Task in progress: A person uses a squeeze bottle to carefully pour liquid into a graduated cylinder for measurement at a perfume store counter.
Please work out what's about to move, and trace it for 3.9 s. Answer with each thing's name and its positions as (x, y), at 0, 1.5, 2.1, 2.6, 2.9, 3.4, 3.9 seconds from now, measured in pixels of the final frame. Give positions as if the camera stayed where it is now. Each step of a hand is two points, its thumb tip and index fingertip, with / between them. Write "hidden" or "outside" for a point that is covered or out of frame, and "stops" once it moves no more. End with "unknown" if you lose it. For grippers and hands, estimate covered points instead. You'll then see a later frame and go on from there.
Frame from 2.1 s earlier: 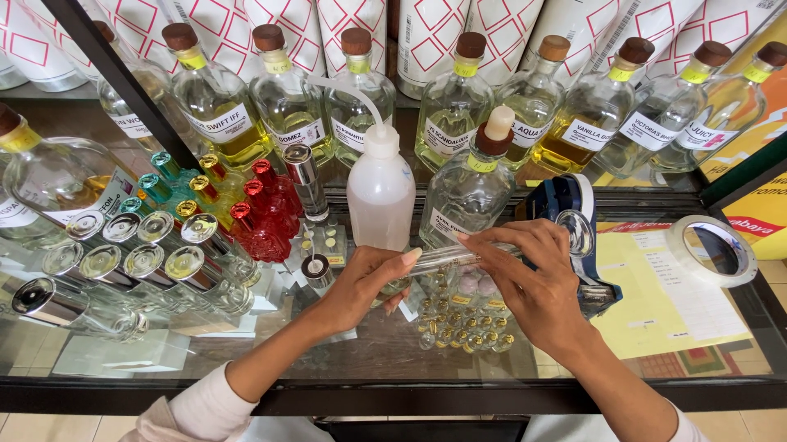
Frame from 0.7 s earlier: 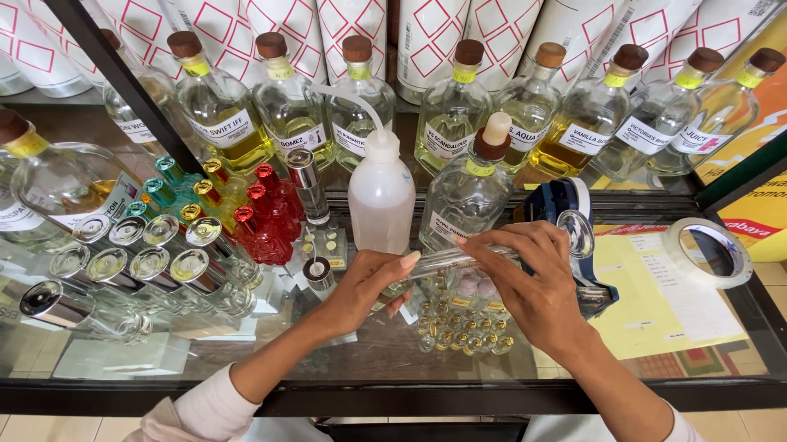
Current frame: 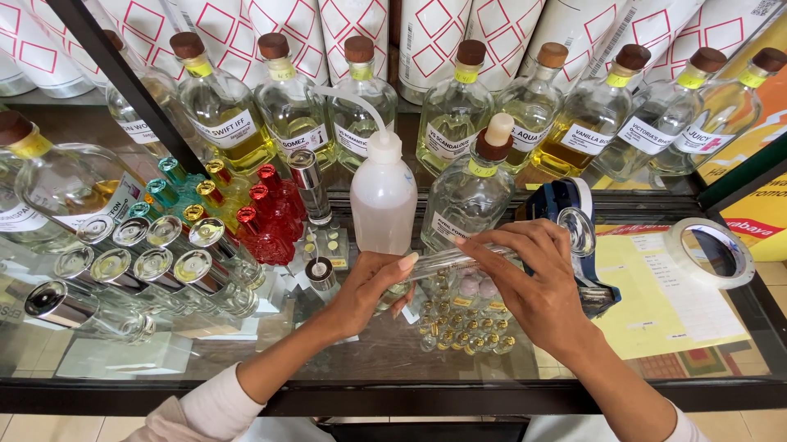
left hand: (409, 257)/(413, 304) (396, 261)/(413, 302) (394, 265)/(419, 305) (397, 260)/(417, 308) (398, 261)/(417, 302) (398, 265)/(426, 293) (423, 262)/(451, 278)
right hand: (484, 255)/(460, 246) (513, 234)/(440, 233) (511, 267)/(440, 251) (503, 261)/(437, 252) (476, 271)/(439, 256) (478, 265)/(437, 253) (486, 265)/(438, 259)

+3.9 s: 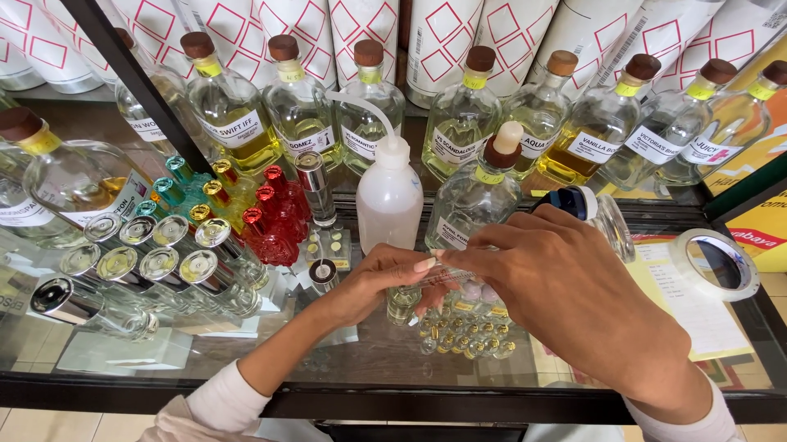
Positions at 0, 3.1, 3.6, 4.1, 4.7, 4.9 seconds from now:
glass graduated cylinder: (504, 255) (520, 258) stops
left hand: (431, 269)/(457, 284) (429, 273)/(462, 271) (429, 271)/(463, 272) (432, 276)/(444, 304) (431, 277)/(440, 307) (430, 276)/(436, 309)
right hand: (493, 273)/(445, 265) (715, 133)/(720, 69) unknown

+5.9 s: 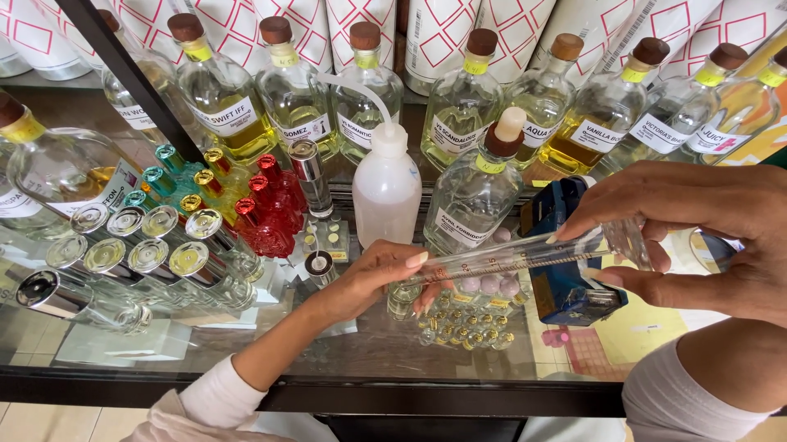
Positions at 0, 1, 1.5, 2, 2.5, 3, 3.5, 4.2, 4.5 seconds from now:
glass graduated cylinder: (521, 254) (520, 266) (519, 267) (521, 263) (521, 265) (522, 264) (520, 263) (518, 267) (519, 274)
left hand: (427, 261)/(418, 302) (424, 273)/(447, 301) (417, 263)/(430, 317) (415, 260)/(428, 317) (417, 261)/(427, 318) (417, 260)/(427, 318) (417, 262)/(427, 317) (415, 256)/(422, 317) (415, 254)/(420, 321)
right hand: (601, 275)/(563, 238) (582, 279)/(533, 248) (580, 276)/(534, 246) (576, 284)/(541, 226) (571, 282)/(555, 246) (574, 279)/(545, 226) (578, 278)/(542, 227) (573, 285)/(541, 249) (574, 291)/(538, 256)

